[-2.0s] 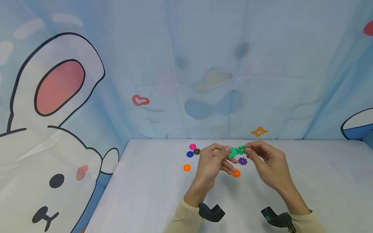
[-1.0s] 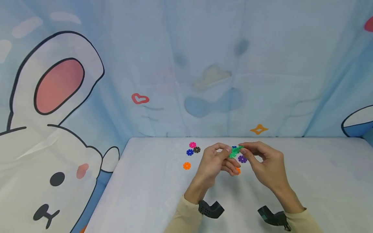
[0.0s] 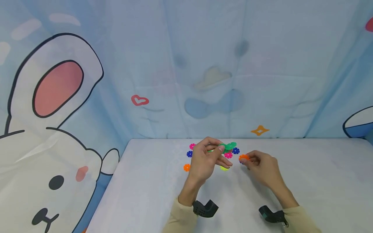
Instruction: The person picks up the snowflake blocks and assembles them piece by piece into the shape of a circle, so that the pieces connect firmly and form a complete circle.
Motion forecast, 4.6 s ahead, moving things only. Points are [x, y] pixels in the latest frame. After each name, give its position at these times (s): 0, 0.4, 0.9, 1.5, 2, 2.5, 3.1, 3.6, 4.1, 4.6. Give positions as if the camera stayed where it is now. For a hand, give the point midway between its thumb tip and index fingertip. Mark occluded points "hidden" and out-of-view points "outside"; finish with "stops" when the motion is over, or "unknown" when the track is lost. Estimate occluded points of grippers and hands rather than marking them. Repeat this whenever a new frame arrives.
green snowflake block: [226, 148] [230, 150] [231, 150] [231, 152] [231, 152] [233, 153] [231, 164] [222, 166] [224, 166] [226, 169]
green snowflake block: [231, 146] [238, 150] [240, 152] [241, 153] [241, 153] [242, 153] [236, 158] [225, 158] [226, 157] [228, 159]
orange snowflake block: [244, 158] [255, 145] [254, 148] [254, 149] [254, 149] [253, 149] [241, 151] [229, 150] stops
left hand: [233, 146] [239, 149] [241, 151] [242, 152] [242, 152] [243, 153] [243, 152] [237, 152] stops
right hand: [252, 159] [264, 146] [264, 148] [264, 148] [265, 148] [264, 150] [252, 151] [259, 147] [252, 160] [252, 158]

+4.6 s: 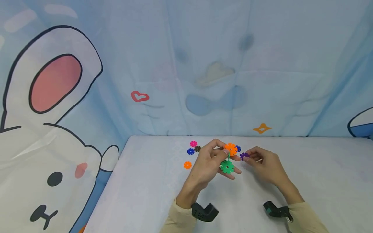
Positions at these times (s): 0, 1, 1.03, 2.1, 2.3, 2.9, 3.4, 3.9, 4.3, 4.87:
green snowflake block: [227, 168] [230, 171] [230, 171] [228, 175] [227, 176] [215, 167] [222, 167] [228, 168] [230, 173] [232, 178]
green snowflake block: [229, 158] [232, 161] [232, 161] [231, 165] [230, 166] [216, 158] [222, 158] [226, 159] [230, 163] [232, 167]
orange snowflake block: [231, 150] [236, 153] [236, 153] [234, 157] [234, 159] [218, 150] [223, 151] [226, 150] [230, 154] [234, 159]
purple snowflake block: [245, 156] [249, 148] [248, 149] [244, 153] [242, 155] [225, 144] [229, 144] [230, 143] [236, 146] [240, 151]
yellow snowflake block: hidden hidden hidden [228, 165] [227, 165] [226, 164] [231, 171] [238, 159] [250, 143] [250, 146]
left hand: [239, 150] [244, 153] [244, 153] [242, 157] [242, 157] [227, 149] [231, 150] [233, 151] [239, 153] [241, 157]
right hand: [254, 157] [257, 150] [257, 150] [254, 152] [252, 153] [235, 162] [237, 171] [243, 160] [259, 140] [260, 143]

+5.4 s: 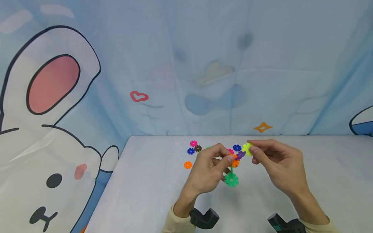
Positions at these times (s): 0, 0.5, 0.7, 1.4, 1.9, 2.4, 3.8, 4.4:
green snowflake block: [231, 180] [218, 173] [208, 167] [205, 160] [209, 162] [217, 162] [227, 180] [223, 183]
green snowflake block: [232, 170] [220, 164] [210, 159] [200, 153] [204, 156] [210, 156] [222, 172] [220, 174]
orange snowflake block: [234, 162] [224, 156] [214, 152] [195, 145] [200, 149] [204, 149] [218, 162] [217, 164]
purple snowflake block: [241, 155] [230, 150] [220, 146] [196, 138] [200, 140] [204, 141] [219, 152] [218, 155]
yellow snowflake block: [248, 150] [238, 146] [227, 142] [197, 130] [201, 133] [204, 134] [222, 142] [222, 146]
orange snowflake block: [188, 165] [188, 165] hidden hidden hidden hidden [234, 137] [228, 143]
left hand: [242, 158] [234, 152] [224, 143] [208, 138] [211, 135] [214, 137] [230, 145] [229, 147]
right hand: [258, 147] [249, 144] [244, 141] [201, 164] unknown

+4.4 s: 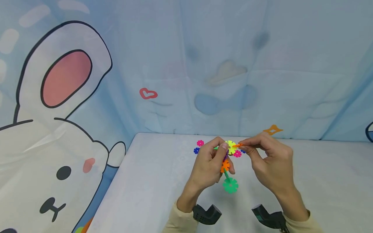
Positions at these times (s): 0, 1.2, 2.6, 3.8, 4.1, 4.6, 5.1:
green snowflake block: [231, 186] [215, 163] [228, 164] [234, 181] [235, 181] [220, 172] [208, 160]
green snowflake block: [227, 176] [207, 159] [220, 161] [227, 178] [227, 177] [211, 171] [199, 160]
orange snowflake block: [225, 166] [199, 154] [212, 156] [221, 171] [218, 170] [202, 165] [190, 159]
purple snowflake block: [226, 157] [198, 146] [209, 147] [221, 165] [218, 163] [199, 157] [184, 152]
yellow snowflake block: [231, 148] [198, 137] [208, 138] [223, 154] [218, 154] [199, 149] [180, 145]
orange snowflake block: [237, 146] [201, 131] [211, 133] [231, 150] [224, 148] [201, 141] [181, 136]
light blue snowflake block: hidden hidden [232, 140] [241, 144] [234, 143] [207, 133] [185, 129]
left hand: [238, 150] [208, 138] [222, 141] [236, 158] [234, 148] [213, 140] [194, 134]
right hand: [251, 145] [219, 160] [244, 140] [251, 142] [247, 142] [238, 138] [218, 151]

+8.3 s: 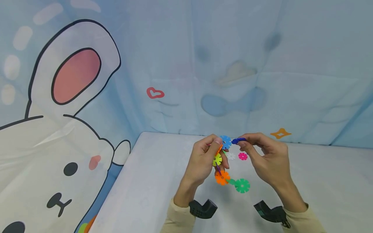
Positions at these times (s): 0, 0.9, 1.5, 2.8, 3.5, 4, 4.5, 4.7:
green snowflake block: [242, 186] [239, 191] [234, 189] [216, 172] [219, 174] [226, 180] [236, 185] [236, 186]
green snowflake block: [233, 182] [230, 187] [226, 185] [208, 170] [210, 172] [217, 176] [226, 182] [226, 183]
orange snowflake block: [223, 178] [221, 182] [217, 180] [199, 168] [201, 169] [207, 173] [216, 178] [216, 178]
purple snowflake block: [219, 170] [218, 173] [214, 171] [195, 162] [197, 163] [203, 166] [212, 171] [212, 172]
yellow snowflake block: [217, 160] [220, 163] [215, 162] [194, 154] [196, 154] [202, 158] [211, 162] [211, 163]
orange snowflake block: [220, 150] [223, 155] [218, 154] [193, 147] hidden hidden hidden hidden
light blue snowflake block: [225, 142] [228, 148] [223, 147] [197, 139] [199, 140] [208, 143] [217, 146] [219, 147]
dark blue snowflake block: [238, 140] [237, 147] [233, 146] [203, 136] [206, 136] [215, 139] [224, 143] [225, 145]
pink snowflake block: hidden hidden hidden [206, 146] [209, 151] [229, 138] [240, 141] [238, 144]
left hand: [233, 145] [235, 150] [231, 149] [204, 138] [207, 139] [215, 142] [225, 146] [226, 147]
right hand: [247, 141] [249, 145] [240, 144] [214, 150] [217, 152] [238, 137] [249, 139] [248, 142]

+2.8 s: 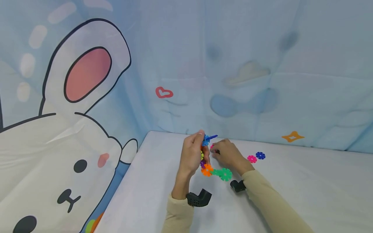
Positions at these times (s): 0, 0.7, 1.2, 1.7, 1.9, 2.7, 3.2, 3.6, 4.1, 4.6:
green snowflake block: [226, 175] [229, 177] [236, 183] [247, 189] [247, 190] [248, 190] [249, 192] [250, 194] [245, 190] [228, 182]
green snowflake block: [217, 172] [219, 174] [226, 179] [236, 185] [236, 186] [239, 189] [239, 191] [240, 193] [235, 187] [219, 180]
orange snowflake block: [207, 170] [210, 172] [216, 176] [225, 181] [225, 181] [231, 187] [232, 188] [233, 190] [225, 182] [211, 176]
purple snowflake block: [203, 164] [205, 164] [212, 168] [221, 174] [221, 174] hidden hidden hidden [219, 177] [206, 170]
yellow snowflake block: [202, 155] [205, 156] [211, 159] [220, 164] [221, 166] hidden hidden hidden hidden [204, 162]
light blue snowflake block: [206, 140] [208, 141] [217, 145] [227, 149] [229, 150] hidden hidden hidden [223, 151] [204, 146]
dark blue snowflake block: [212, 137] [215, 138] [224, 141] [234, 146] [236, 147] [240, 155] [242, 158] [243, 159] [230, 150] [208, 139]
pink snowflake block: [213, 147] [216, 152] [239, 140] [251, 144] [249, 147] [251, 154] [253, 156] [253, 156] [241, 148] [214, 134]
left hand: [213, 140] [216, 140] [225, 144] [235, 148] [236, 149] [240, 156] [242, 157] [244, 157] [240, 144] [217, 137]
right hand: [221, 152] [224, 153] [248, 139] [261, 142] [259, 145] [261, 152] [263, 155] [262, 155] [251, 145] [236, 149]

